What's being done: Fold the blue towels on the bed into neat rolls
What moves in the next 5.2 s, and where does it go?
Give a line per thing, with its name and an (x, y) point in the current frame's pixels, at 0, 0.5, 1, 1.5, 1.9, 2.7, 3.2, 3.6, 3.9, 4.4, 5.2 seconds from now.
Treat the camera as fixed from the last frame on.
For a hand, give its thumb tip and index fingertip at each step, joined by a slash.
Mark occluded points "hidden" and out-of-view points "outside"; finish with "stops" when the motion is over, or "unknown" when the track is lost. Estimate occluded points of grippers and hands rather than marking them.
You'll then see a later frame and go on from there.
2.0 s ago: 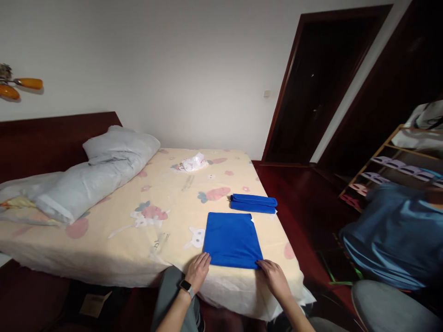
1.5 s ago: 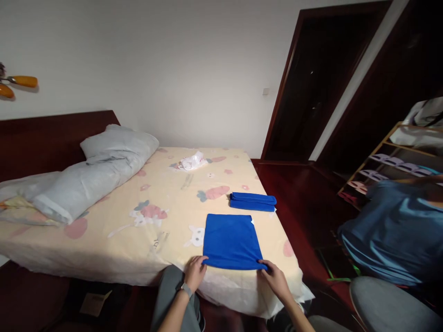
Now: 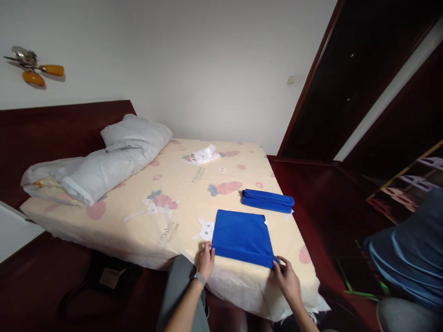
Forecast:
left hand: (212, 248)/(213, 246) (214, 245)/(212, 242) (240, 269)/(244, 253) (228, 260)/(228, 243) (218, 255)/(221, 242) (214, 251)/(217, 246) (224, 265)/(235, 250) (240, 259)/(241, 246) (241, 264)/(243, 248) (256, 272)/(259, 253) (256, 275)/(258, 254)
right hand: (275, 261)/(277, 258) (273, 260)/(277, 260) (246, 267)/(243, 252) (259, 266)/(258, 250) (269, 265)/(264, 251) (274, 265)/(269, 257) (275, 266)/(266, 255) (252, 242)/(244, 241) (257, 223)/(250, 225) (244, 239)/(237, 228) (218, 236)/(211, 225)

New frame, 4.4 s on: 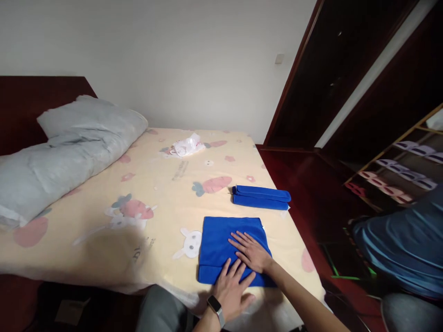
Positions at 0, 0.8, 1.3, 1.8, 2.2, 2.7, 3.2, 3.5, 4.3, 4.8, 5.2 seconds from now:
bright blue towel: (235, 250) (236, 247) (235, 249) (237, 249) (240, 249) (238, 247) (237, 247) (236, 247) (236, 240) stops
left hand: (256, 299)/(258, 272) (256, 303)/(257, 273) (253, 300)/(255, 271) (233, 285)/(233, 259) (226, 253)/(227, 237) (210, 222)/(208, 211) (219, 288)/(229, 271) (207, 279)/(217, 264) (204, 253)/(205, 244) (204, 248)/(204, 236) (203, 247)/(208, 244)
right hand: (238, 252)/(229, 239) (206, 252)/(196, 239) (204, 224)/(200, 212) (225, 225)/(222, 213) (247, 226)/(242, 215) (254, 226)/(252, 214) (272, 296)/(256, 278) (276, 292)/(260, 276) (271, 260)/(265, 252) (268, 255)/(265, 249) (269, 253)/(268, 246)

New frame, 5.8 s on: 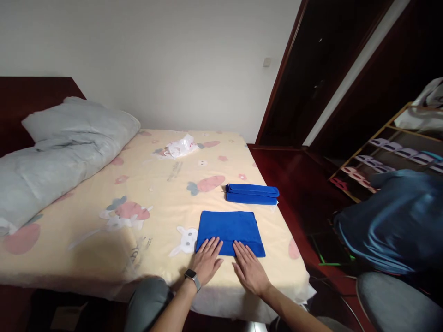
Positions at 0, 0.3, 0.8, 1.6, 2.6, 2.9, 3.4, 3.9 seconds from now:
bright blue towel: (230, 233) (228, 234) (228, 230) (229, 231) (228, 228) (227, 228) (229, 225) (227, 221)
left hand: (222, 260)/(224, 242) (211, 257)/(213, 239) (202, 244)/(206, 237) (202, 234)/(201, 225) (216, 243)/(220, 228) (204, 241)/(214, 229) (203, 224)/(203, 217) (200, 216)/(200, 212)
right hand: (234, 264)/(232, 245) (252, 262)/(246, 245) (260, 249)/(253, 239) (259, 238)/(257, 237) (242, 246)/(237, 231) (255, 241)/(249, 229) (256, 228)/(256, 227) (255, 217)/(255, 217)

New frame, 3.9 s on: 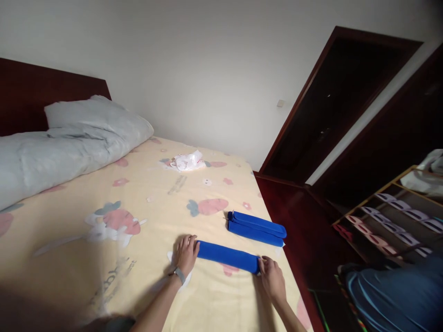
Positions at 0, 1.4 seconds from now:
bright blue towel: (228, 256) (262, 226)
left hand: (198, 243)/(199, 238) (238, 223)/(247, 217)
right hand: (261, 259)/(260, 258) (292, 241)/(283, 229)

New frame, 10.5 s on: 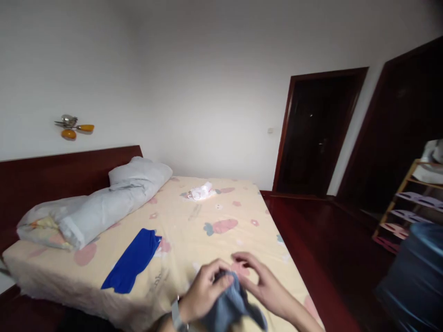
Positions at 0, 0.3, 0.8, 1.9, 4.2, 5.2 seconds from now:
gray-blue towel: (230, 304) (230, 309) (247, 325) (245, 309) (243, 288) (235, 292)
left hand: (231, 273)/(231, 275) (232, 287)/(230, 292) (213, 297)/(202, 294) (172, 266)/(166, 265) (192, 236)/(191, 234) unknown
right hand: (242, 276)/(242, 272) (237, 306)/(242, 313) (274, 300)/(283, 302) (341, 303)/(357, 311) (294, 260)/(296, 264) (294, 255)/(295, 252)

